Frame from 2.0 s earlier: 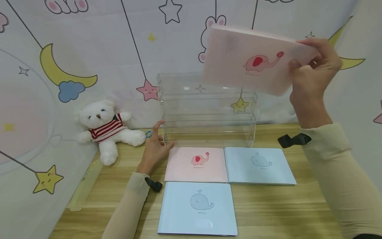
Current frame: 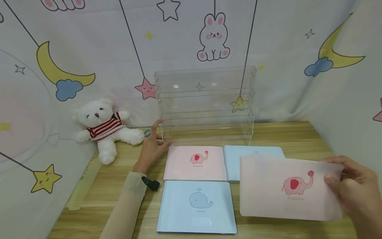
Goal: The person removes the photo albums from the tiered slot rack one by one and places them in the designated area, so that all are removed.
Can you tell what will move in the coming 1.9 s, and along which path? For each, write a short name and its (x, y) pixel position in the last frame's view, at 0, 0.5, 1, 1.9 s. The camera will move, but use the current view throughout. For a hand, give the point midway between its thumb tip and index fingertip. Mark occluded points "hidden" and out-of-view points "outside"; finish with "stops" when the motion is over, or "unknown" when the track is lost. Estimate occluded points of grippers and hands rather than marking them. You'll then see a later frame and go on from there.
pink elephant photo album: (291, 189) (283, 202) (278, 206) (270, 207)
right hand: (315, 167) (300, 178) (291, 181) (284, 185)

